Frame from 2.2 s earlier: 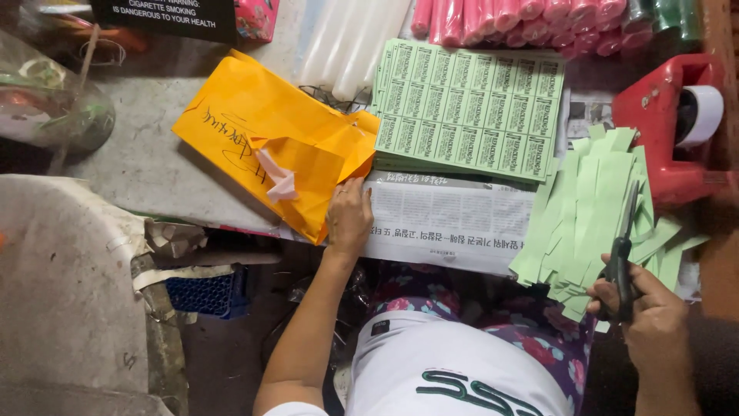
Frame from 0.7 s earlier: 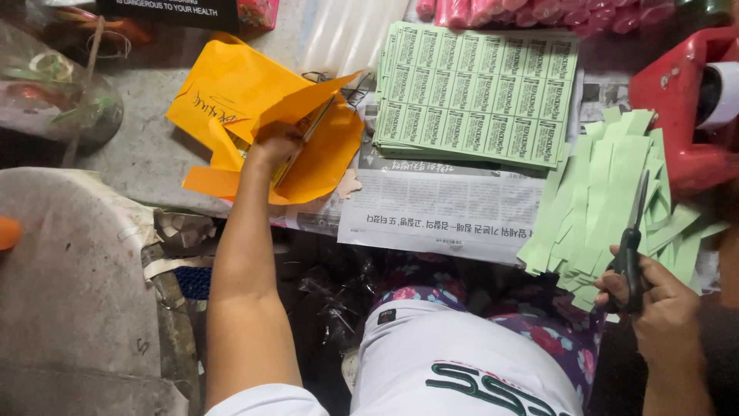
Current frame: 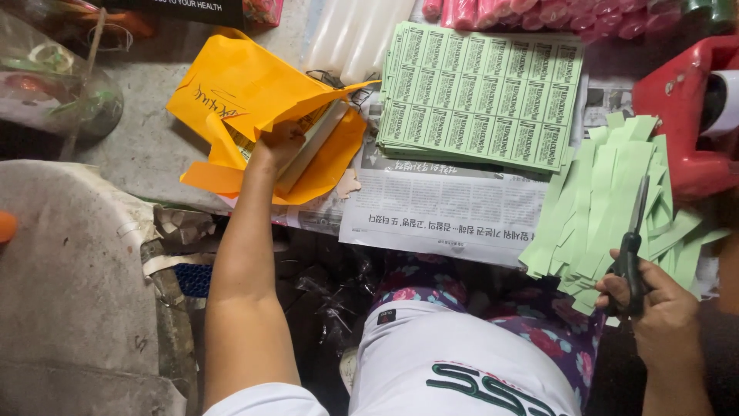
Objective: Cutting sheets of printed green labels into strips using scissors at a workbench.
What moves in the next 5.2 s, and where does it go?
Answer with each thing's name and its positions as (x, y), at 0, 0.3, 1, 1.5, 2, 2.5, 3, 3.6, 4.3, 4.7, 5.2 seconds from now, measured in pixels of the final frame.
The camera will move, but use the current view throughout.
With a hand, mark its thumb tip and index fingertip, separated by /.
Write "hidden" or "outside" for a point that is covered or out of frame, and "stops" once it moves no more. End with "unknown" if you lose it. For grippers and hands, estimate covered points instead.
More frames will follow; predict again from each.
black-handled scissors: (632, 243) (633, 243) (548, 214) (572, 202) (590, 186) (668, 169) (625, 168) (636, 152) (601, 305) (616, 281) (617, 279)
green label sheet: (309, 141) (293, 115) (435, 193) (451, 212) (469, 220) (481, 149) (476, 152) (476, 182) (494, 136) stops
left hand: (294, 134)/(295, 136) (263, 114)/(263, 109) (499, 236)/(503, 227) (494, 226)/(484, 201) (387, 164)/(363, 136) (338, 136)/(320, 102) (360, 156)/(360, 137) (392, 193)/(390, 190) (402, 154)/(401, 147) stops
right hand: (607, 281)/(611, 258) (607, 279)/(612, 256) (525, 225)/(541, 211) (543, 225)/(565, 203) (562, 223)/(586, 190) (610, 177)/(658, 155) (594, 175)/(610, 178) (591, 192)/(617, 166) (584, 340)/(579, 321) (603, 315)/(593, 295) (604, 313)/(594, 292)

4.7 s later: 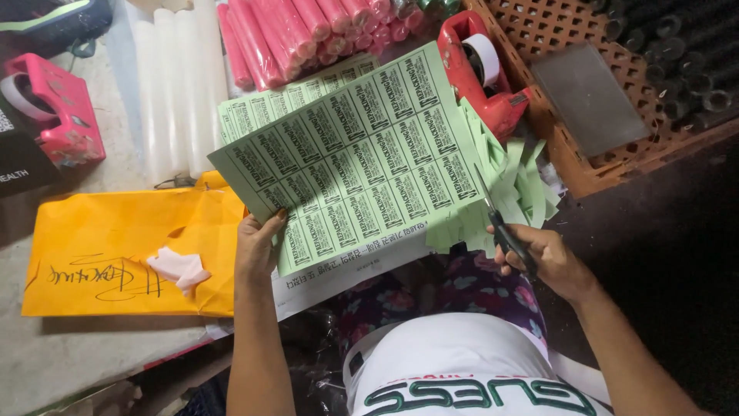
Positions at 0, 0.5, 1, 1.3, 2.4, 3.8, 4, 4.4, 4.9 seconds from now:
black-handled scissors: (498, 222) (498, 219) (493, 227) (500, 226) (500, 198) (478, 153) (471, 146) (440, 110) (417, 122)
green label sheet: (353, 158) (355, 156) (355, 163) (365, 176) (375, 185) (378, 191) (370, 188) (373, 212) (336, 150)
left hand: (286, 214)/(281, 205) (287, 214)/(282, 207) (285, 219)/(281, 210) (297, 223)/(292, 213) (306, 229)/(303, 218) (313, 228)/(311, 219) (306, 228)/(305, 220) (293, 220)/(297, 217) (204, 253)/(264, 216)
right hand: (504, 254)/(491, 242) (504, 252)/(491, 238) (495, 262)/(488, 250) (500, 249)/(490, 243) (494, 220)/(493, 229) (474, 169)/(475, 173) (465, 165)/(467, 163) (431, 158)/(438, 104) (385, 140)/(405, 137)

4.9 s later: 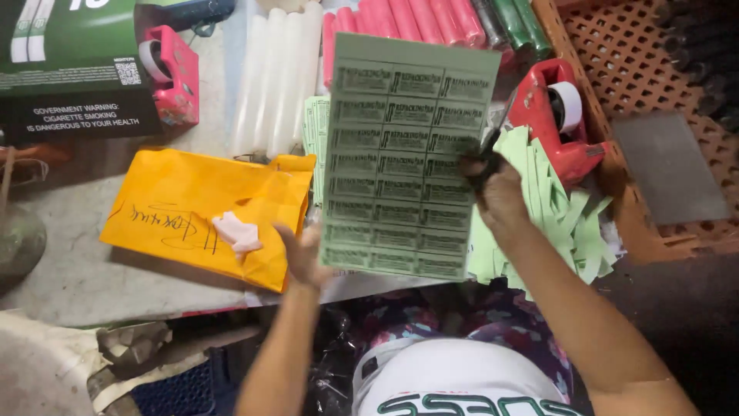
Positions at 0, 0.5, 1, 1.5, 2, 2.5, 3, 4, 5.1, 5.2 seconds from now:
black-handled scissors: (490, 150) (471, 188) (513, 253) (522, 246) (525, 245) (528, 245) (537, 247) (539, 241) (540, 204) (537, 207)
green label sheet: (406, 159) (397, 204) (362, 196) (391, 180) (398, 180) (408, 188) (421, 202) (429, 215) (441, 221) (441, 223)
left hand: (268, 223)/(325, 204) (370, 255)/(366, 255) (309, 243)/(306, 242) (320, 218)/(317, 218) (330, 215)/(328, 215) (340, 213)/(338, 209) (352, 220)/(349, 211) (359, 234)/(359, 226) (368, 232)/(369, 225) (368, 230)/(370, 224)
right hand: (455, 160)/(474, 161) (447, 199)/(460, 198) (514, 281)/(509, 260) (529, 275)/(515, 260) (533, 275)/(521, 259) (532, 272)/(521, 262) (533, 269)/(523, 269) (537, 261)/(531, 260) (537, 220)/(537, 224) (534, 216)/(534, 221)

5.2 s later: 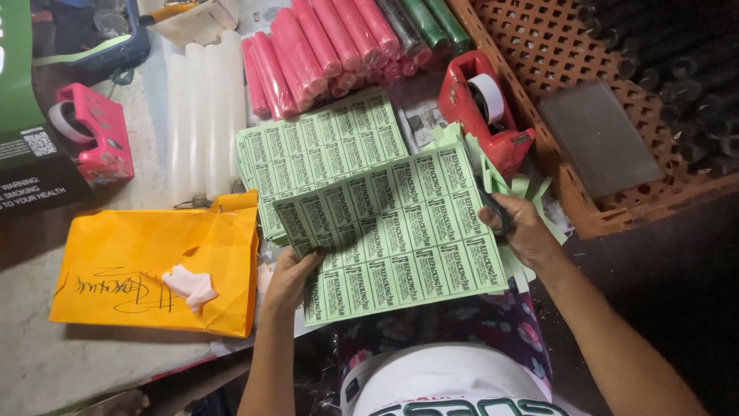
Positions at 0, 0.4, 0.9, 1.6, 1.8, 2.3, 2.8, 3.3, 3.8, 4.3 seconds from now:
black-handled scissors: (484, 198) (495, 195) (490, 256) (360, 247) (354, 246) (359, 253) stops
orange envelope: (157, 268) (157, 268) (157, 268) (145, 267) (135, 269) (124, 278) stops
green label sheet: (391, 233) (352, 199) (328, 159) (323, 158) (323, 158) hidden hidden hidden hidden hidden
stack of green label sheets: (324, 146) (324, 146) (324, 146) (324, 146) (324, 146) (324, 146) (331, 163) (328, 162) (331, 160) (317, 166)
left hand: (321, 254)/(322, 247) (295, 219)/(288, 223) (260, 172)/(243, 163) (249, 291)/(220, 278) (198, 306)/(189, 296) (245, 214)/(238, 200) (250, 170)/(246, 185) (242, 173)/(249, 193) (275, 177)/(268, 185) (262, 170)/(245, 164)
right hand: (482, 207)/(483, 212) (486, 219)/(486, 215) (482, 292)/(486, 255) (385, 258)/(377, 250) (383, 262)/(376, 254) (390, 164)/(392, 146) (398, 121)/(413, 109) (395, 130)/(410, 121) (402, 126)/(416, 117) (389, 134)/(406, 123)

